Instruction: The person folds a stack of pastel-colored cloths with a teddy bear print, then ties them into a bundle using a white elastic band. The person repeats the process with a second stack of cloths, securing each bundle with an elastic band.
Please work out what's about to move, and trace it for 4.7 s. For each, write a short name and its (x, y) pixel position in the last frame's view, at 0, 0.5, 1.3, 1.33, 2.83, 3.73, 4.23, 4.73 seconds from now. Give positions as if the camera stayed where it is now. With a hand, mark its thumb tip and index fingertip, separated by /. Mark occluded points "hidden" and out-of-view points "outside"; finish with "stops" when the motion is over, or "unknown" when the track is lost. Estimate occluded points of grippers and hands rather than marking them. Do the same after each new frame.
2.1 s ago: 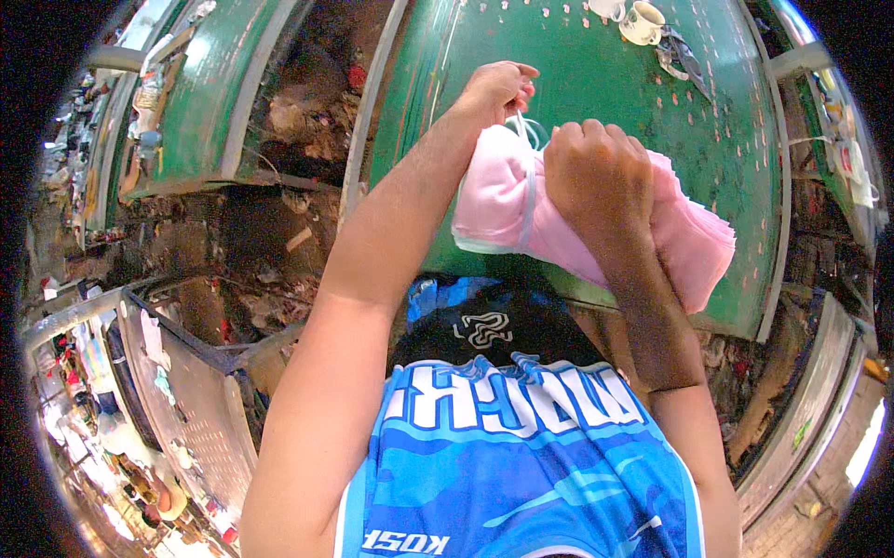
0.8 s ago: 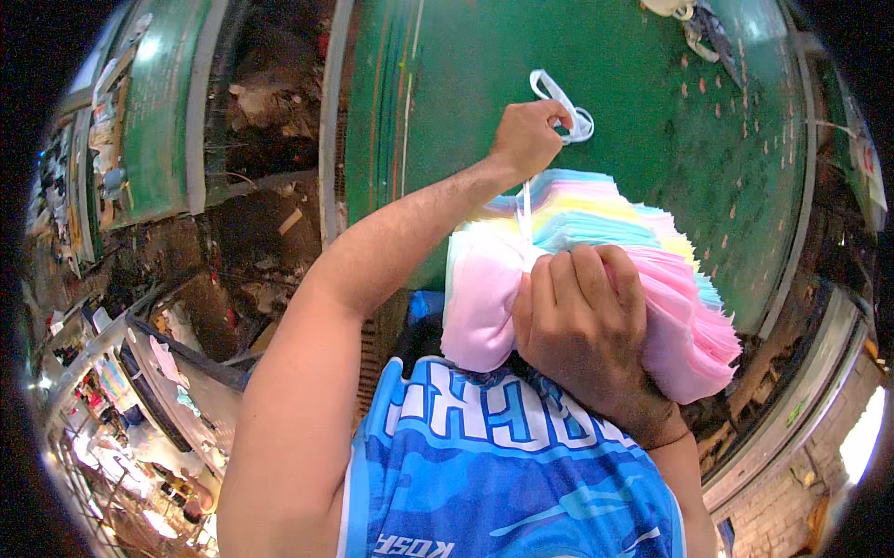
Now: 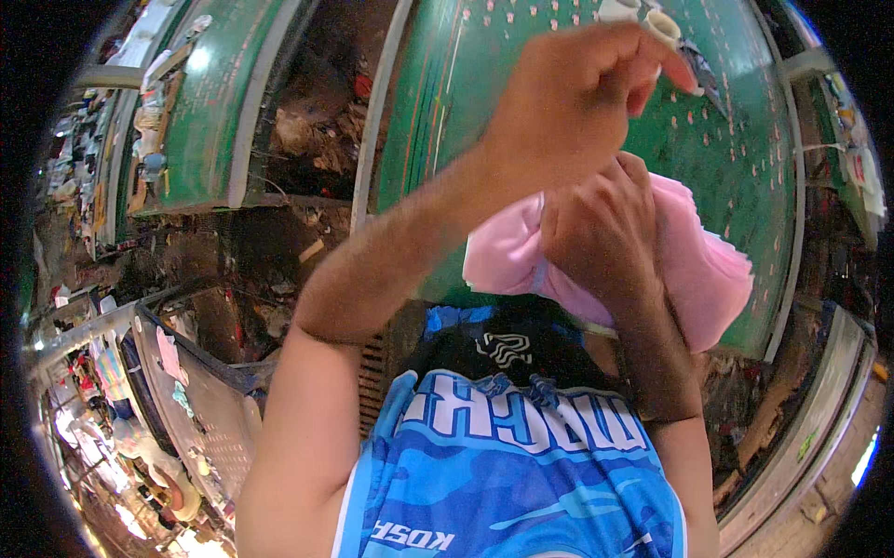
stack of pastel cloths with teddy bear print: (606, 255) (614, 246) (601, 268) (600, 265) (589, 285) (589, 285) (589, 285) (600, 272)
white elastic band: (539, 230) (560, 224) (519, 152) (522, 147) (523, 229) (550, 195) (550, 184) (552, 171)
left hand: (628, 85)/(674, 91) (596, 84)/(655, 89) (557, 145)/(570, 140) (560, 149)/(572, 144) (565, 180)/(566, 174) (548, 195)/(547, 191) (541, 201)/(542, 220) (543, 174)/(542, 190)
right hand: (546, 205)/(565, 200) (563, 160)/(563, 157) (543, 240)/(556, 239) (544, 237)/(557, 237) (572, 175)/(567, 167) (594, 133)/(595, 133) (655, 40)/(646, 33) (747, 176)/(742, 170)

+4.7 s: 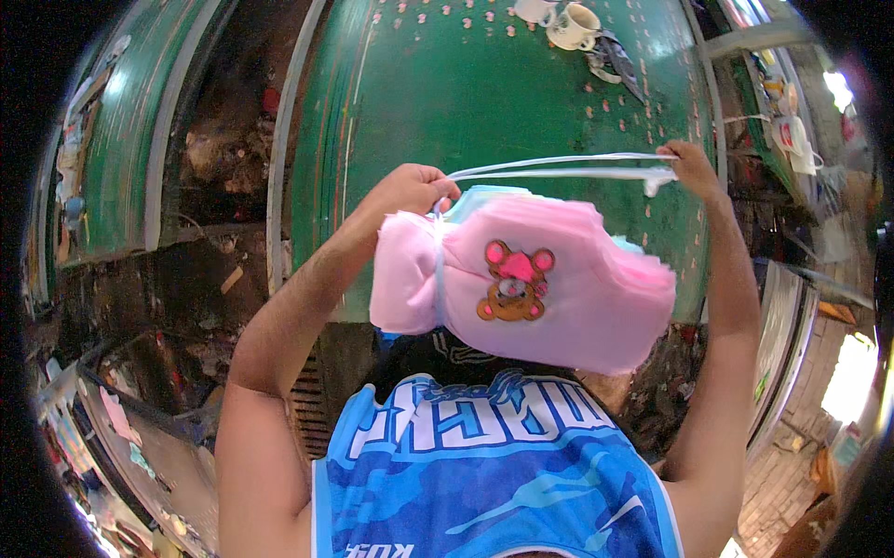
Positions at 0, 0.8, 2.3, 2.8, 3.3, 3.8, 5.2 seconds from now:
stack of pastel cloths with teddy bear print: (521, 276) (526, 273) (540, 255) stops
white elastic band: (461, 177) (449, 160) (482, 190) (495, 141) (504, 176) (467, 139) (567, 387)
left hand: (451, 185)/(452, 200) (438, 164)/(432, 177) (565, 133)/(536, 122) (398, 59)/(407, 58) (477, 155)/(474, 148) (181, 18)/(196, 13) (548, 133)/(546, 73)
right hand: (664, 156)/(660, 150) (685, 233)/(682, 224) (494, 196)/(504, 192) (529, 216)/(552, 202) (511, 176)/(525, 180) (506, 195)/(519, 197) (636, 481)/(618, 456)

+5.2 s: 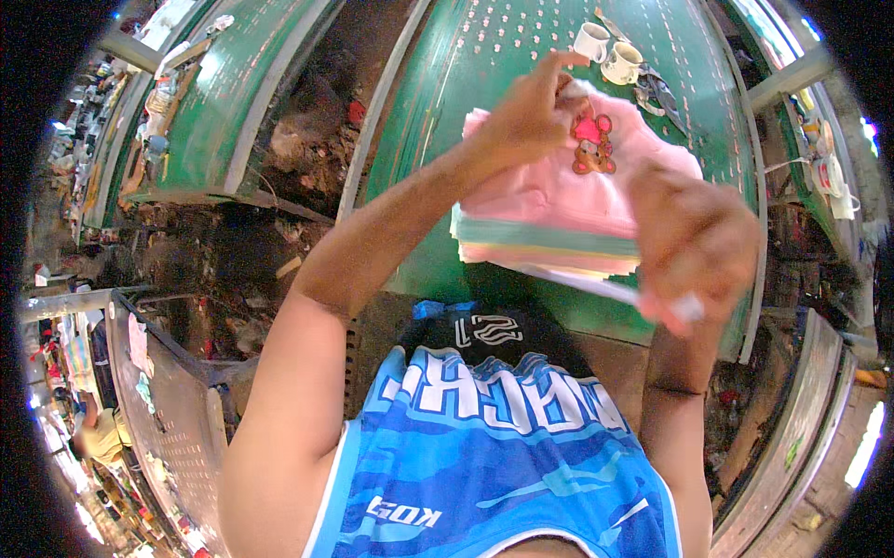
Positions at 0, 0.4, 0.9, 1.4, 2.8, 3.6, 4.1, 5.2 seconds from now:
white elastic band: (594, 286) (664, 333) (600, 124) (579, 119) (510, 117) (474, 104) (540, 86) (549, 141)
left hand: (585, 105)/(582, 62) (598, 109)/(603, 66) (584, 35)/outside (653, 13)/(670, 4) (529, 53)/(533, 69) (473, 35)/(484, 42) (561, 105)/(552, 100) (514, 127)/(518, 114)
right hand: (667, 322)/(643, 294) (797, 286)/(773, 254) (682, 21)/(658, 11) (619, 40)/(589, 39) (530, 7)/(504, 17) (509, 85)/(495, 50) (540, 24)/(519, 37) (572, 52)/(559, 65)

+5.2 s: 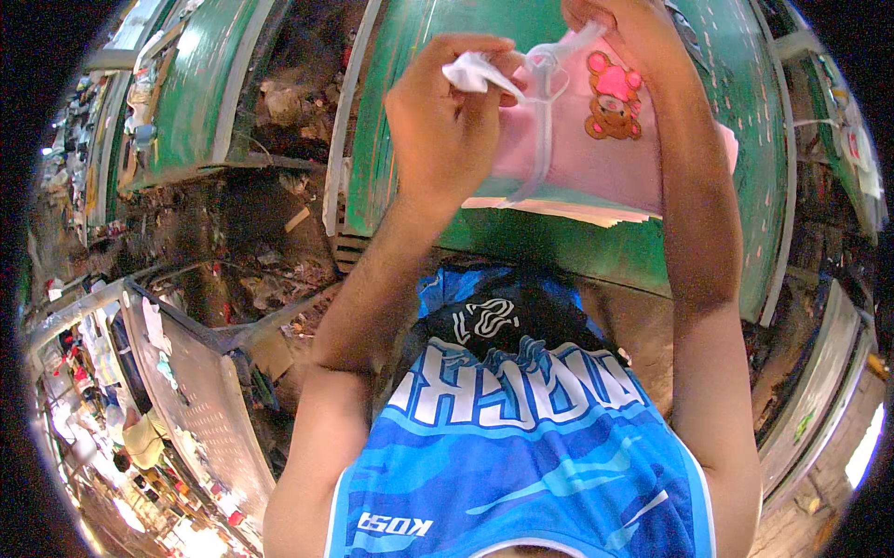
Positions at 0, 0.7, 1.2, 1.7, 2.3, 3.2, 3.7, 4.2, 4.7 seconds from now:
stack of pastel cloths with teddy bear print: (587, 133) (570, 184) (568, 191) (567, 185) (542, 150) (560, 164) (583, 177) (577, 167) (564, 132)
white elastic band: (542, 77) (557, 143) (551, 197) (535, 134) (557, 96) (509, 87) (483, 91) (529, 77) (552, 66)
left hand: (494, 63)/(497, 47) (456, 133)/(471, 128) (494, 152)/(506, 151) (523, 129)/(536, 126) (492, 222)/(481, 215) (513, 242)/(512, 237) (452, 195)/(459, 187) (454, 167)/(468, 160) (456, 148)/(481, 142)
right hand: outside (580, 222)/(581, 195) (556, 205)/(543, 179) (554, 196)/(524, 180) (543, 66)/(547, 68) (486, 51)/(482, 59) (475, 84)/(476, 80) (508, 64)/(504, 69) (522, 49)/(524, 52)

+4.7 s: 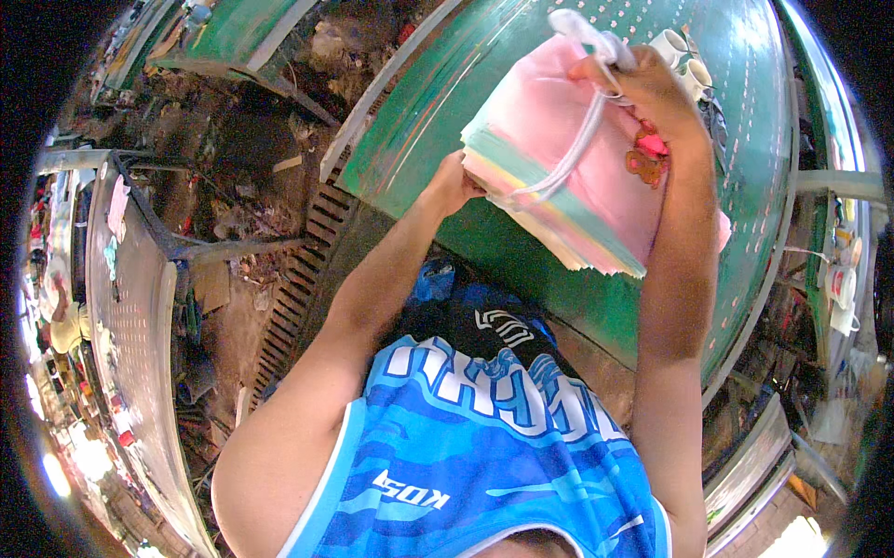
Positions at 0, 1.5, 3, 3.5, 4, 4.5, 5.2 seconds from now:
stack of pastel cloths with teddy bear print: (587, 156) (597, 173) stops
white elastic band: (598, 106) (596, 69) (576, 107) (568, 105) (588, 123) (571, 128) (546, 150)
left hand: (475, 143)/(499, 149) (593, 47)/(602, 56) (553, 86)/(581, 69) (551, 81)/(563, 70) (596, 167)/(613, 157) (560, 190)/(585, 166) (434, 262)/(497, 268)
right hand: (584, 74)/(583, 80) (677, 41)/(636, 8) (606, 69)/(592, 39) (592, 99)/(580, 84) (604, 66)/(608, 69) (601, 44)/(600, 42) (575, 39)/(582, 39)

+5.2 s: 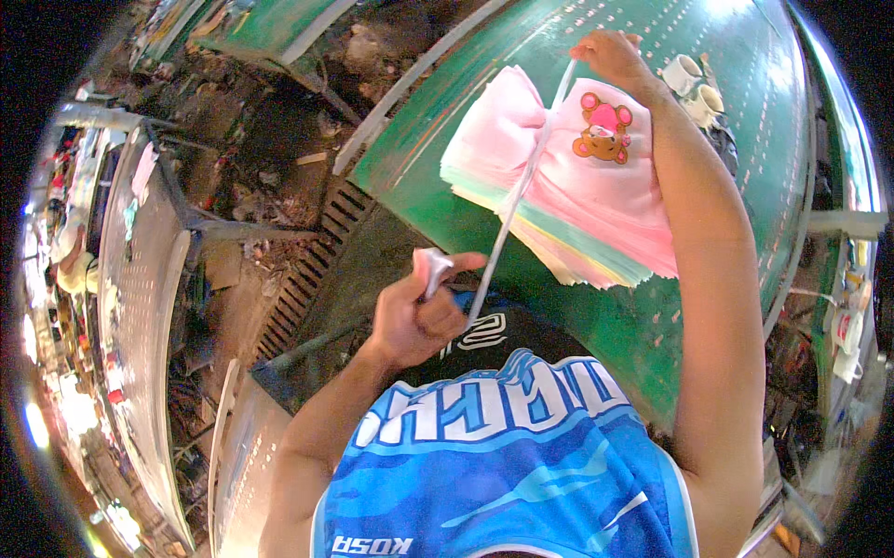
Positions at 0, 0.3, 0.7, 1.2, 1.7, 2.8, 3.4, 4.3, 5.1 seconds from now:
stack of pastel cloths with teddy bear print: (573, 179) (573, 179) (573, 179) (573, 179) (573, 179) (573, 179) (563, 197) (576, 184) (592, 190)
white elastic band: (535, 156) (547, 133) (537, 158) (541, 151) (544, 145) (564, 118) (522, 141) (518, 118) (547, 122)
left hand: (415, 249)/(475, 260) (503, 219)/(522, 233) (514, 246)/(513, 239) (541, 264)/(536, 236) (539, 220)/(522, 219) (541, 196)/(546, 173) (526, 204)/(519, 185) (514, 133)/(499, 124) (526, 201)/(528, 189)
right hand: (574, 55)/(583, 55) (573, 44)/(582, 45) (580, 97)/(576, 98) (570, 113)/(551, 114) (585, 100)/(574, 106) (544, 48)/(569, 91) (508, 117)/(533, 121) (534, 115)/(522, 106) (553, 110)/(547, 111)

